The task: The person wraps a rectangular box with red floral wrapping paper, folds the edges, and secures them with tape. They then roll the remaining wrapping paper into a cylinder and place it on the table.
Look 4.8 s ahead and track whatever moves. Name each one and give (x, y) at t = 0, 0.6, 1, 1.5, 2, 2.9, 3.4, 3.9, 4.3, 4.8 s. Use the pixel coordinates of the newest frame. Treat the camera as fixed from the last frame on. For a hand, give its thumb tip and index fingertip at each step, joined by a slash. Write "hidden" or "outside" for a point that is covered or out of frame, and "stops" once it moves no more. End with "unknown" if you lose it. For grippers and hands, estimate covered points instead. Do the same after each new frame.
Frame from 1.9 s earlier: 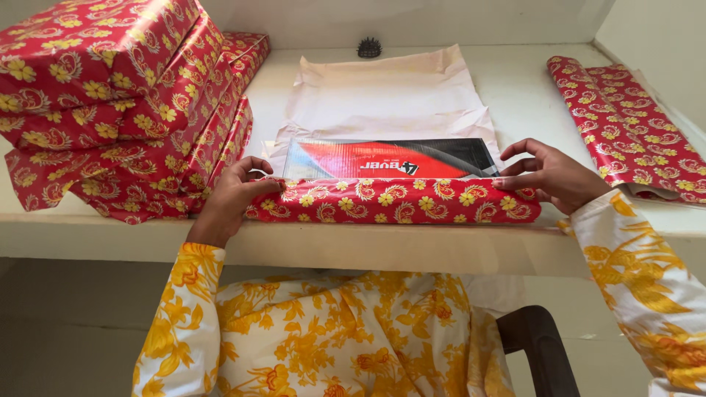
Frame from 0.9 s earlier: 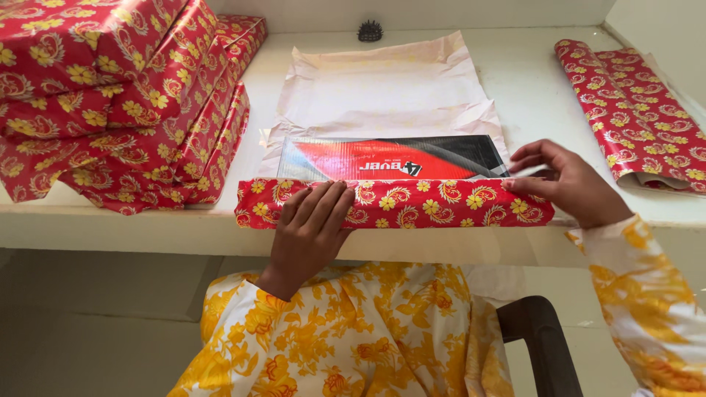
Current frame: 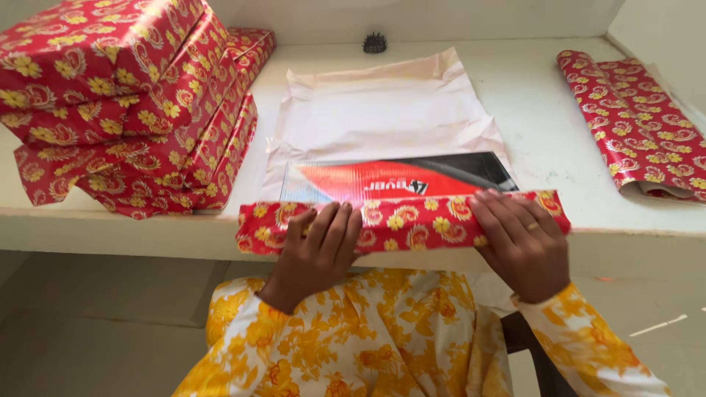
red and black rectangular box: (397, 181) (397, 199) hidden hidden hidden hidden hidden hidden hidden hidden
red floral wrapping paper sheet: (400, 218) (397, 234) (392, 188) (392, 162) (390, 148) (404, 171) (401, 180) (396, 183) (398, 179) (400, 186)
left hand: (363, 242)/(355, 209) (325, 261)/(290, 217) (329, 213)/(277, 185) (326, 136)/(290, 129) (327, 101)/(303, 102) (355, 111)/(349, 114) (391, 140)/(376, 146) (387, 139)/(379, 151) (361, 129)/(372, 86) (357, 107)/(355, 104)
right hand: (471, 229)/(476, 196) (481, 256)/(497, 215) (486, 207)/(497, 158) (476, 132)/(468, 118) (461, 105)/(458, 113) (449, 130)/(446, 140) (444, 140)/(443, 127) (420, 138)/(410, 125) (423, 144)/(409, 126) (429, 130)/(424, 87)

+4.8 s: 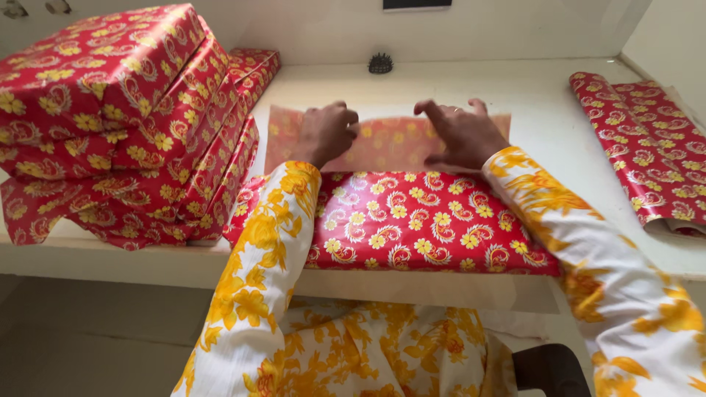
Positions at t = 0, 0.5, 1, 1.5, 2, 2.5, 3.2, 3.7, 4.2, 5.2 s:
red floral wrapping paper sheet: (397, 215) (379, 210) (373, 229) (367, 217) (375, 219) (403, 221) (394, 210) (395, 215) (397, 216) (389, 204)
left hand: (353, 133)/(351, 130) (348, 124)/(347, 128) (358, 282)/(343, 204) (333, 247)/(337, 206) (370, 276)/(362, 222) (408, 211)/(393, 201) (426, 162)/(414, 165) (426, 168)/(417, 173) (430, 169)/(414, 159) (424, 236)/(385, 211)
right hand: (426, 158)/(421, 114) (431, 253)/(430, 174) (434, 280)/(437, 173) (426, 270)/(426, 212) (422, 216)/(418, 183) (425, 139)/(433, 136) (422, 163)/(404, 145) (417, 161)/(401, 144) (420, 162)/(404, 144) (421, 123)/(424, 106)

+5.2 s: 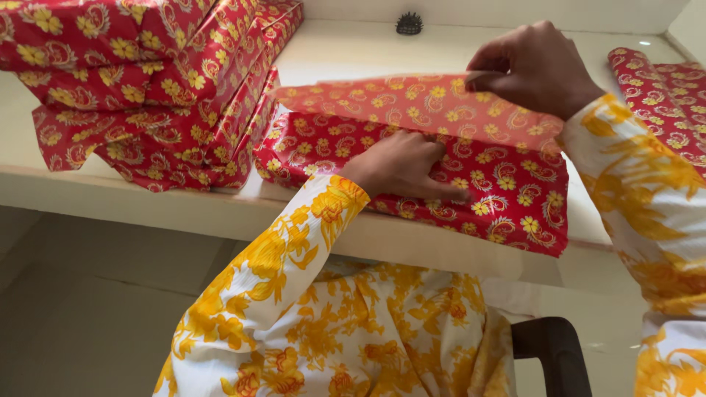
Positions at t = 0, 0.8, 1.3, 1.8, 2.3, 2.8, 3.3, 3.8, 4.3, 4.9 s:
red floral wrapping paper sheet: (425, 165) (391, 160) (393, 165) (396, 158) (403, 161) (432, 172) (446, 176) (445, 188) (439, 181) (437, 191)
left hand: (460, 199)/(419, 173) (495, 188)/(491, 152) (499, 200)/(473, 199) (470, 239)/(452, 183) (459, 233)/(426, 173) (421, 222)/(428, 175) (382, 196)/(415, 175) (415, 199)/(442, 161) (426, 254)/(445, 212) (422, 277)/(438, 214)
right hand: (469, 85)/(474, 69) (465, 126)/(460, 113) (456, 151)/(441, 139) (457, 182)/(437, 168) (453, 189)/(448, 176) (541, 160)/(505, 165) (507, 258)/(495, 231) (481, 280)/(457, 251) (479, 285)/(457, 266) (467, 288)/(459, 265)

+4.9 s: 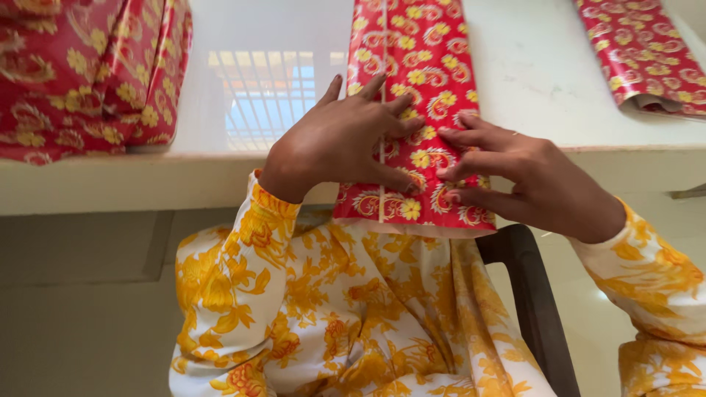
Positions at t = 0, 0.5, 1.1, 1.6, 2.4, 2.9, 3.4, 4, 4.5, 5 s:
red floral wrapping paper sheet: (415, 94) (423, 76) (418, 72) (418, 74) (416, 70) (418, 67) (421, 66) (420, 64) (416, 71) (413, 70)
left hand: (410, 200)/(416, 126) (395, 206)/(422, 120) (388, 196)/(425, 119) (391, 195)/(424, 115) (391, 195)/(423, 112) (362, 192)/(408, 112) (351, 179)/(384, 99) (403, 190)/(435, 118) (408, 193)/(435, 127) (409, 186)/(483, 178)
right hand: (460, 203)/(449, 179) (451, 207)/(460, 179) (443, 202)/(447, 153) (430, 203)/(436, 140) (419, 192)/(440, 135) (416, 190)/(443, 141) (413, 187)/(437, 140) (427, 196)/(446, 124) (461, 201)/(498, 161) (469, 202)/(496, 163)

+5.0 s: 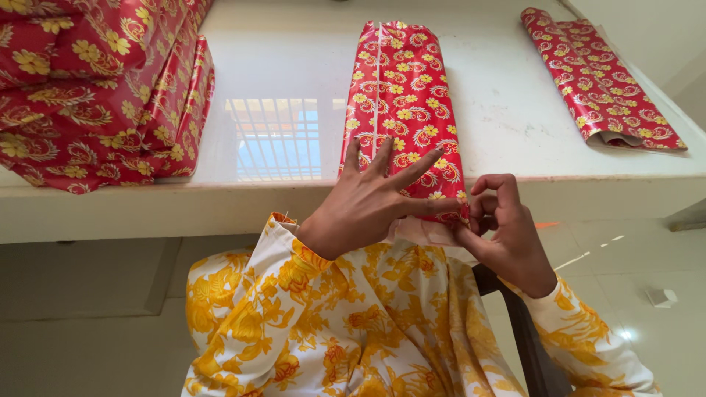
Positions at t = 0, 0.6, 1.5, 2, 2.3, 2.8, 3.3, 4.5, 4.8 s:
left hand: (401, 212)/(463, 204) (402, 214)/(448, 210) (440, 221)/(435, 209) (434, 219)/(430, 210) (437, 218)/(433, 210) (440, 219)/(431, 206) (335, 190)/(363, 191) (352, 211)/(376, 198) (349, 206)/(372, 202)
right hand: (454, 227)/(475, 192) (450, 224)/(478, 197) (461, 215)/(466, 190) (454, 204)/(462, 186) (447, 201)/(463, 188) (434, 211)/(455, 185) (431, 204)/(451, 180) stops

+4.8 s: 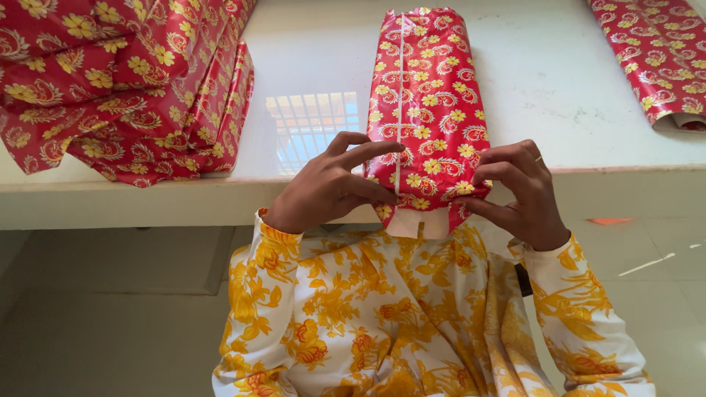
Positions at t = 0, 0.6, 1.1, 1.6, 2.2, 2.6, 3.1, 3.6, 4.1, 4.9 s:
red floral wrapping paper sheet: (426, 107) (429, 103) (431, 105) (432, 107) (430, 102) (429, 104) (429, 94) (425, 61) (421, 34) (436, 21)
left hand: (375, 204)/(396, 200) (379, 205)/(388, 200) (383, 224)/(390, 196) (386, 206)/(390, 198) (398, 193)/(397, 190) (399, 186)/(401, 187) (411, 171)/(371, 117) (406, 157)/(388, 115) (396, 167)/(382, 142) (392, 160)/(347, 90)
right hand: (459, 202)/(476, 175) (455, 201)/(467, 200) (451, 220)/(464, 211) (459, 200)/(466, 207) (454, 195)/(470, 200) (454, 199)/(473, 200) (465, 178)/(517, 141) (468, 159)/(468, 140) (456, 168)/(458, 165) (460, 143)/(531, 84)

